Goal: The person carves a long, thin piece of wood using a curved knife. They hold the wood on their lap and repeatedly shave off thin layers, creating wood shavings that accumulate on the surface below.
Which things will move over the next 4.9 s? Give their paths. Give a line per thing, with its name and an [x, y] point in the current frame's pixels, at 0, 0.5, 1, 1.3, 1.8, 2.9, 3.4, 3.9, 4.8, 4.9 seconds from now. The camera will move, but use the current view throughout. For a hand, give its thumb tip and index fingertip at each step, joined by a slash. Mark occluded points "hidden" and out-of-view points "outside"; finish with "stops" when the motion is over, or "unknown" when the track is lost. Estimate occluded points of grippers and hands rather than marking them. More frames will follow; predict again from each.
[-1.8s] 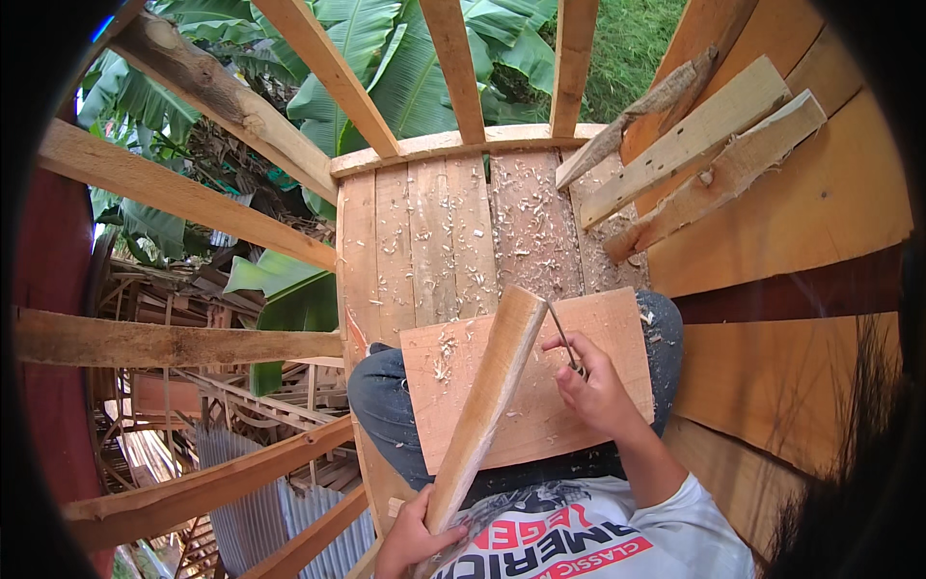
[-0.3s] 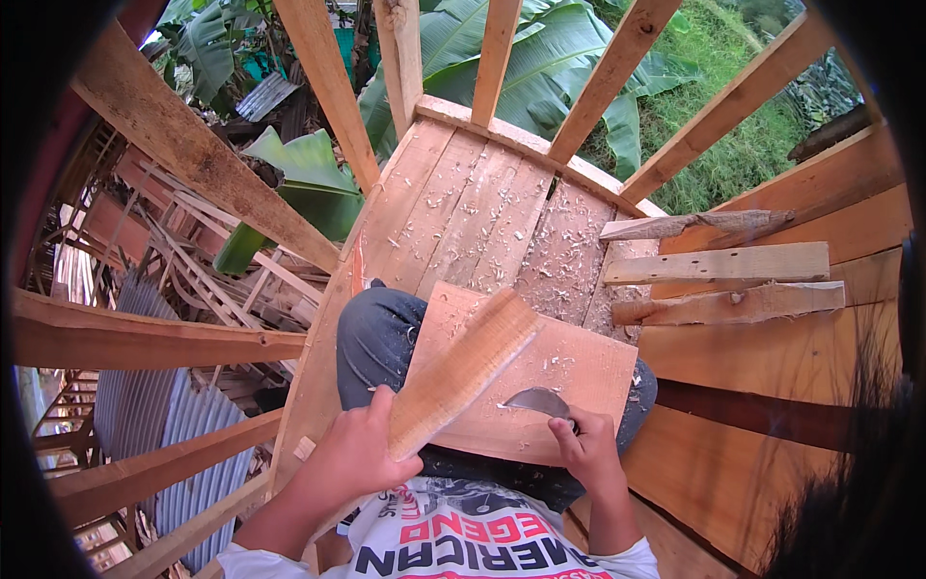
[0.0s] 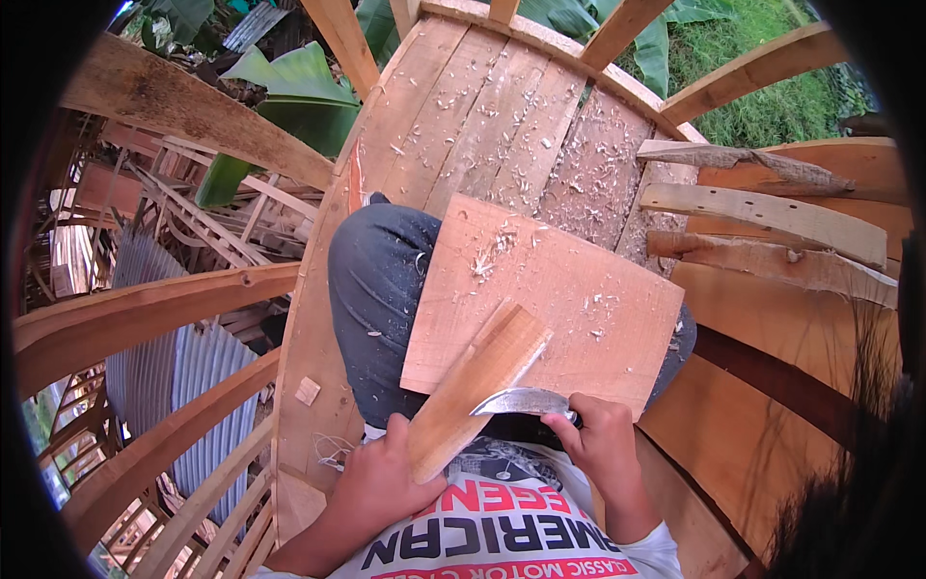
curved knife: [538, 404] [532, 400] [548, 384] [585, 365] [560, 368] [553, 395] [690, 313] [690, 277] [614, 348] [525, 401]
left hand: [439, 476]/[400, 435] [441, 469]/[403, 434] [441, 470]/[405, 432] [435, 474]/[400, 431] [441, 467]/[404, 427] [439, 481]/[418, 429] [429, 484]/[421, 434] [431, 486]/[437, 439] [430, 482]/[445, 427] [431, 479]/[449, 423]
right hand: [542, 416]/[573, 419] [532, 413]/[574, 413] [579, 372]/[616, 374] [593, 375]/[630, 387] [567, 372]/[611, 377] [557, 399]/[603, 401] [662, 318]/[680, 347] [656, 300]/[675, 330] [616, 359]/[646, 377] [531, 412]/[584, 405]

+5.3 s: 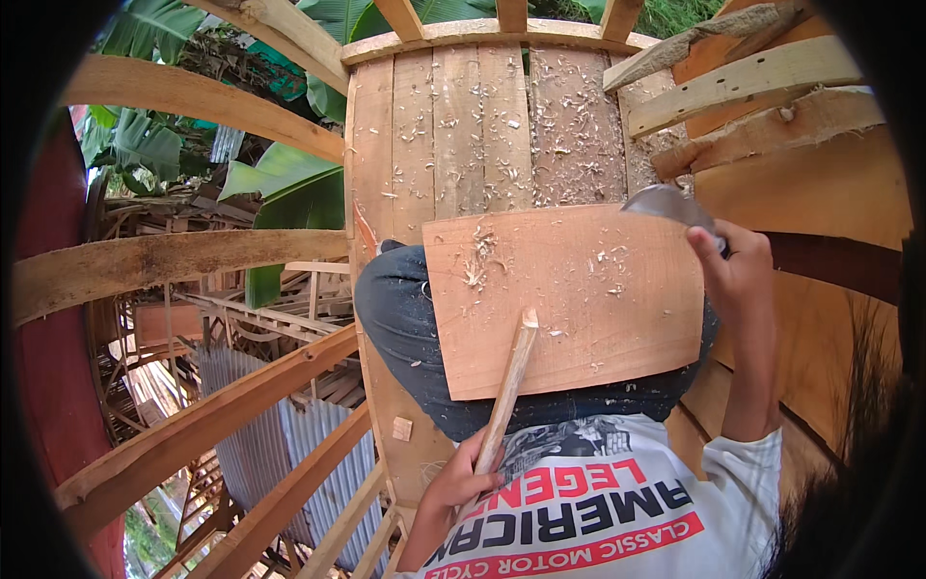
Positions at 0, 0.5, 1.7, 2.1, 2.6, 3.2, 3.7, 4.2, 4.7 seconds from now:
long thin wooden slat: [503, 405] [534, 317] [549, 303] [517, 328] [525, 399] [535, 393] stops
curved knife: [689, 214] [645, 250] [722, 246] [639, 311] [569, 359] [579, 341] [606, 280] [554, 347] [575, 304]
left hand: [500, 485]/[507, 435] [560, 403]/[483, 365] [554, 405]/[556, 373] [521, 439]/[524, 415] [510, 460]/[515, 464] [518, 452]/[522, 461] [519, 451]/[529, 459] [512, 449]/[525, 458] [510, 450]/[522, 457]
right hand: [668, 230]/[693, 252] [638, 316]/[595, 301] [729, 245]/[688, 292] [646, 327]/[648, 342] [570, 377]/[607, 368] [572, 358]/[617, 338] [607, 297]/[651, 291] [554, 368]/[598, 357] [600, 358]/[603, 343]

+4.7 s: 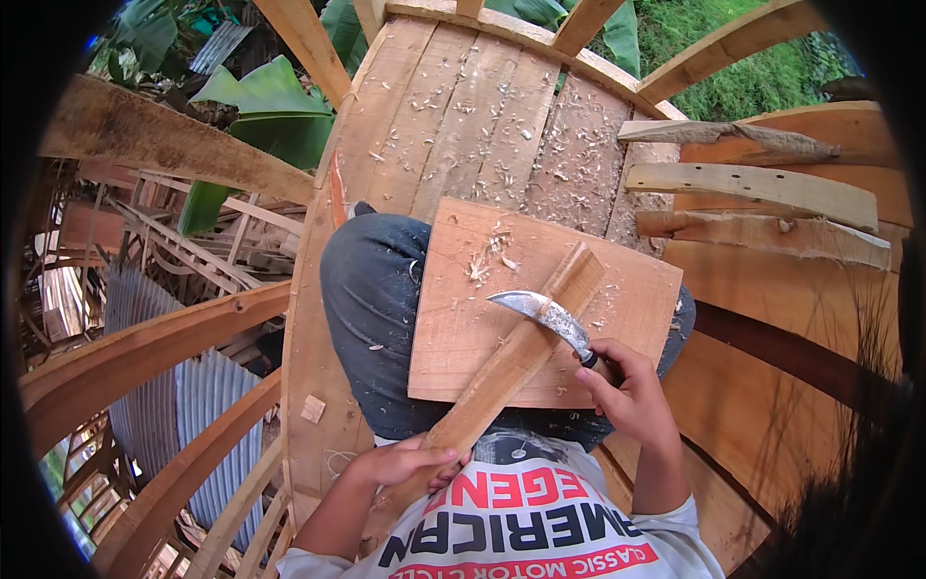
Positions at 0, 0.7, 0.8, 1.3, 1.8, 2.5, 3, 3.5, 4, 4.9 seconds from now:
curved knife: [558, 321] [533, 372] [568, 322] [567, 320] [564, 319] [558, 321] [555, 321] [562, 314] [566, 311] [619, 288]
right hand: [573, 378]/[575, 365] [568, 396]/[567, 375] [581, 379]/[581, 359] [576, 377]/[571, 360] [563, 403]/[558, 383] [581, 374]/[576, 349] [572, 385]/[557, 365] [580, 383]/[567, 368] [586, 361]/[590, 340] [612, 349]/[602, 337]

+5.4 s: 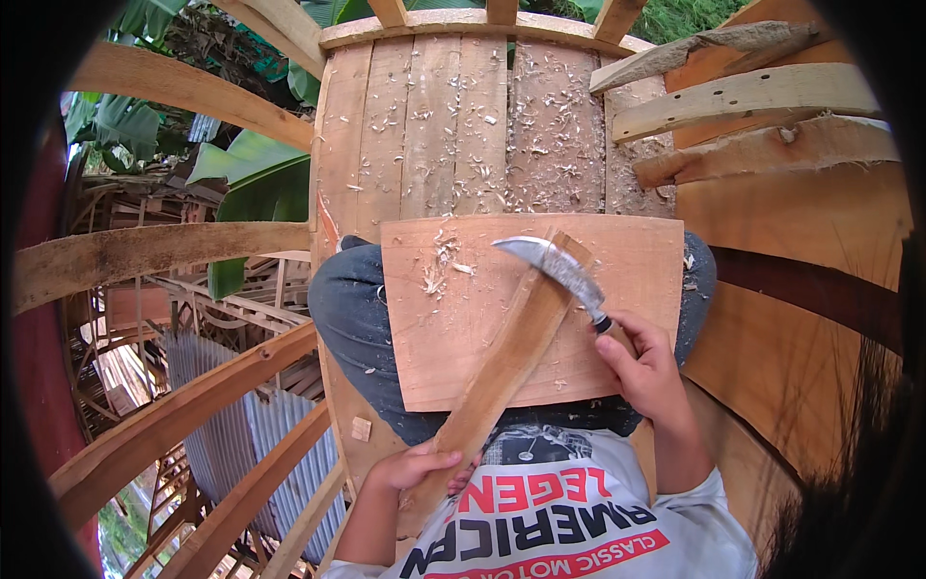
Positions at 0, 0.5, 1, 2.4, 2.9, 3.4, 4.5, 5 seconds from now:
long thin wooden slat: [491, 388] [489, 390] [498, 379] [516, 373] [499, 376] [491, 373] [481, 363] [471, 374]
curved knife: [573, 278] [545, 341] [573, 323] [624, 266] [602, 263] [566, 308] [611, 259] [529, 329]
left hand: [460, 455]/[477, 460] [460, 455]/[477, 459] [470, 461]/[473, 450] [482, 458]/[477, 455] [475, 457]/[472, 453] [459, 458]/[464, 457] [449, 454]/[459, 449] [452, 453]/[460, 448]
right hand: [599, 344]/[591, 331] [602, 349]/[590, 339] [594, 364]/[603, 349] [623, 285]/[666, 300] [611, 292]/[649, 305] [584, 376]/[574, 365] [606, 307]/[606, 304] [558, 375]/[552, 385]

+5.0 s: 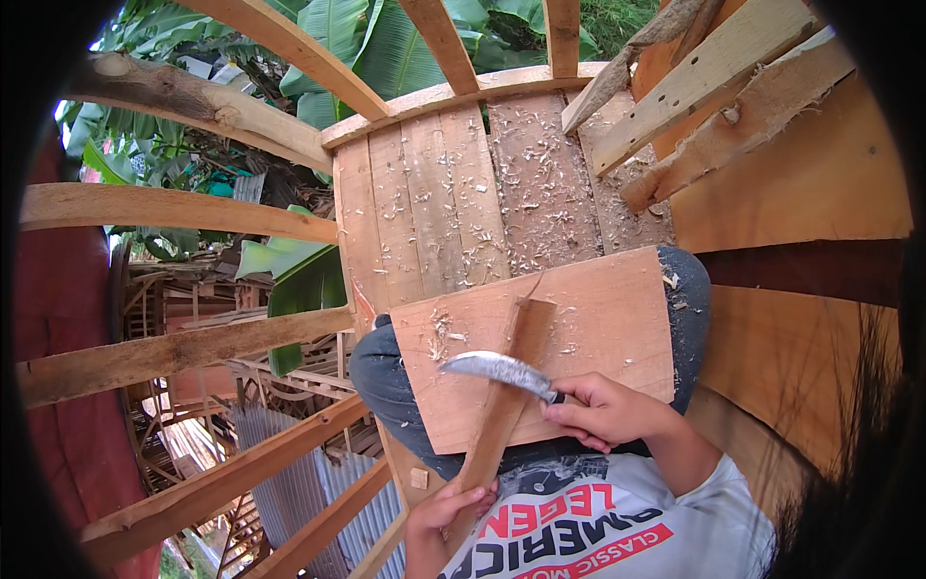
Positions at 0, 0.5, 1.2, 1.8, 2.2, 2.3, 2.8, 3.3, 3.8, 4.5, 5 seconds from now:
long thin wooden slat: [496, 420] [500, 417] [502, 411] [522, 412] [531, 410] stops
curved knife: [521, 376] [530, 370] [534, 349] [536, 370] [553, 352] [594, 274] [558, 351] [562, 339] [561, 334] [550, 382] [618, 301]
left hand: [483, 489]/[494, 485] [484, 488]/[495, 483] [482, 484]/[495, 477] [496, 479]/[511, 480] [504, 476]/[520, 480] stops
right hand: [550, 412]/[550, 421] [565, 402]/[561, 411] [561, 394]/[552, 397] [572, 400]/[567, 404] [589, 376]/[585, 378] [605, 344]/[602, 348] [583, 395]/[583, 397] [587, 385]/[579, 390] [587, 382]/[579, 383] [584, 401]/[580, 408] [628, 360]/[622, 369]

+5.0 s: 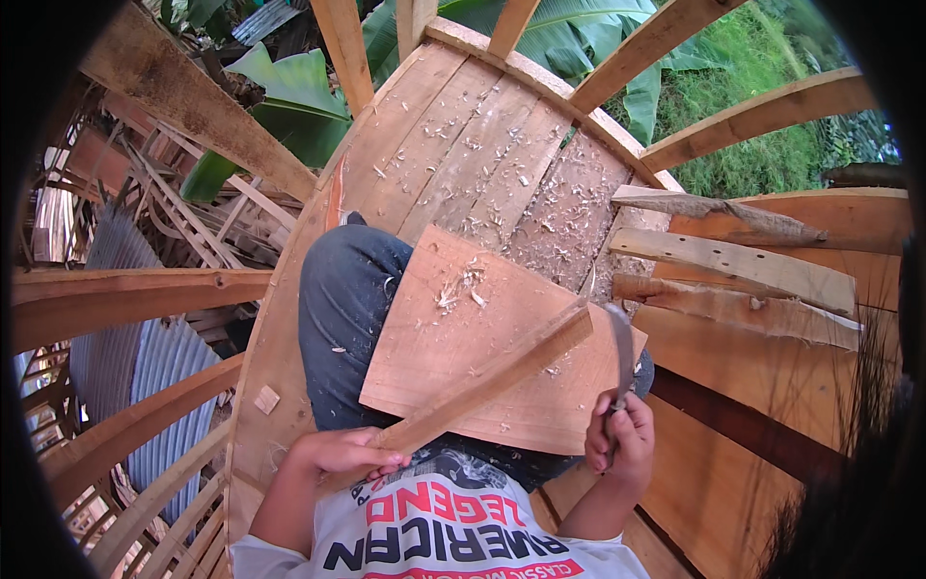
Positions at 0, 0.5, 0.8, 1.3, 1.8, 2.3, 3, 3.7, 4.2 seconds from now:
long thin wooden slat: [460, 400] [458, 403] [460, 398] [462, 401] [449, 403] [445, 409] [438, 417] [432, 423] [429, 428]
curved knife: [625, 362] [623, 348] [561, 349] [563, 352] [547, 356] [523, 370] [520, 366] [547, 349] [530, 381]
left hand: [402, 457]/[406, 464] [394, 458]/[402, 467] [399, 455]/[404, 466] [400, 455]/[407, 467] [383, 461]/[393, 469] [372, 464]/[381, 475] [362, 472]/[371, 483] [367, 478]/[376, 485] [366, 485]/[375, 481]
right hand: [611, 410]/[591, 413] [611, 399]/[600, 399] [564, 397]/[556, 395] [569, 401]/[562, 397] [558, 388]/[568, 385] [533, 391]/[552, 399] [536, 379]/[566, 392] [561, 358]/[589, 377] [533, 397]/[574, 409]

